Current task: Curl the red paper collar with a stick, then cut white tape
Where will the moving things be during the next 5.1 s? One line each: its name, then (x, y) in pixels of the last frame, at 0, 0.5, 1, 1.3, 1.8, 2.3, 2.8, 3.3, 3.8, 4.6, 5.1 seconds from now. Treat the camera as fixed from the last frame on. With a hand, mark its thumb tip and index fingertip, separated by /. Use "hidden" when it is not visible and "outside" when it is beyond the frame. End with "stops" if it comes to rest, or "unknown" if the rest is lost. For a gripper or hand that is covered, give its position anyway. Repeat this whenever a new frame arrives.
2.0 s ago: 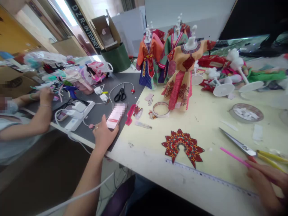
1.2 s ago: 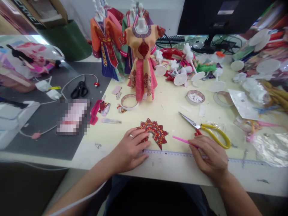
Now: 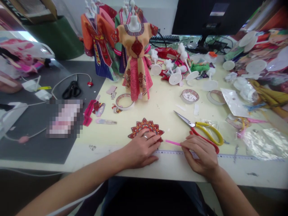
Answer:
thin pink stick: (175, 143) (176, 145) (176, 146) (176, 146) (176, 147) (178, 148) (180, 146) (181, 145) stops
right hand: (183, 148)/(181, 146) (186, 150)/(182, 149) (186, 150)/(182, 150) (186, 151)/(182, 150) (186, 151)/(183, 152) (188, 152)/(185, 154) (190, 152)/(188, 152) (190, 152)/(188, 152) (189, 150)/(186, 149) stops

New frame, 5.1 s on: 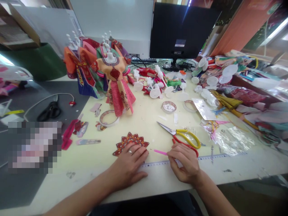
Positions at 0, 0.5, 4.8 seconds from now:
left hand: (147, 173)/(149, 153) (131, 171)/(125, 175) (61, 120)/(64, 121)

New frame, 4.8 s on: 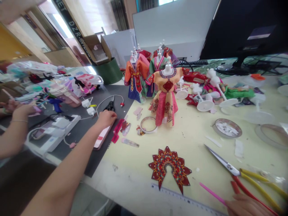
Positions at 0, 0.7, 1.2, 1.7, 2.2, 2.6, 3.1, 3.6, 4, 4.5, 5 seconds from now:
red patterned paper collar: (169, 164) (169, 164) (169, 164) (178, 168) stops
thin pink stick: hidden hidden (214, 193) (207, 197) (204, 196) (210, 199) (207, 199) (203, 195) (202, 195) stops
left hand: (115, 117)/(116, 117) (117, 117)/(116, 119) (151, 138)/(149, 140) (185, 175)/(184, 178) (185, 178)/(185, 179) stops

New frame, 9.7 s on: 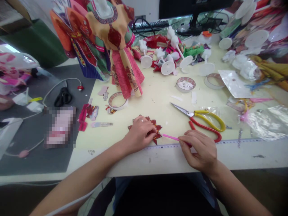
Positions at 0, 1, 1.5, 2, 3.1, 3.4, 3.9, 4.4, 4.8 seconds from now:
red patterned paper collar: (154, 128) (154, 128) (154, 129) (152, 128) (152, 129) (152, 129) (151, 128) (150, 130) (142, 131)
thin pink stick: (172, 138) (169, 138) (170, 138) (170, 137) (174, 136) (175, 131) (179, 125) (198, 119) (196, 122)
left hand: (155, 132)/(155, 136) (156, 132)/(156, 135) (155, 130)/(155, 130) (155, 131)/(156, 121) (155, 131)/(157, 114) (156, 131)/(157, 114) (151, 126)/(152, 112) (146, 124)/(148, 114) (143, 119)/(144, 113)
right hand: (181, 142)/(179, 141) (179, 142)/(175, 141) (180, 142)/(176, 141) (180, 142)/(176, 141) (183, 141)/(181, 140) (185, 136)/(182, 134) (188, 132)/(186, 127) (204, 124)/(205, 126) (199, 128)/(202, 129)

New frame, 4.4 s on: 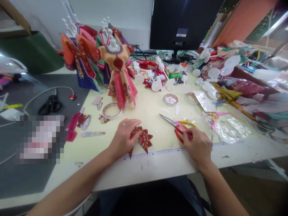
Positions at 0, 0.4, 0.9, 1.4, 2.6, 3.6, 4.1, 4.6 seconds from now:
red patterned paper collar: (143, 137) (136, 138) (136, 138) (135, 137) (136, 147) stops
thin pink stick: (181, 127) (179, 130) (180, 131) (182, 133) (182, 133) (191, 107) (174, 97) (173, 97)
left hand: (139, 132)/(141, 123) (136, 128)/(138, 122) (124, 129)/(128, 127) (131, 161)/(135, 152) (128, 157)/(131, 151) (115, 139)/(118, 136) (118, 142)/(122, 139) (115, 141)/(119, 139)
right hand: (186, 131)/(187, 133) (182, 135)/(185, 136) (180, 139)/(182, 137) (151, 160)/(146, 154) (159, 156)/(156, 155) (194, 112)/(192, 109) (174, 99)/(177, 94) (182, 106)/(183, 106)

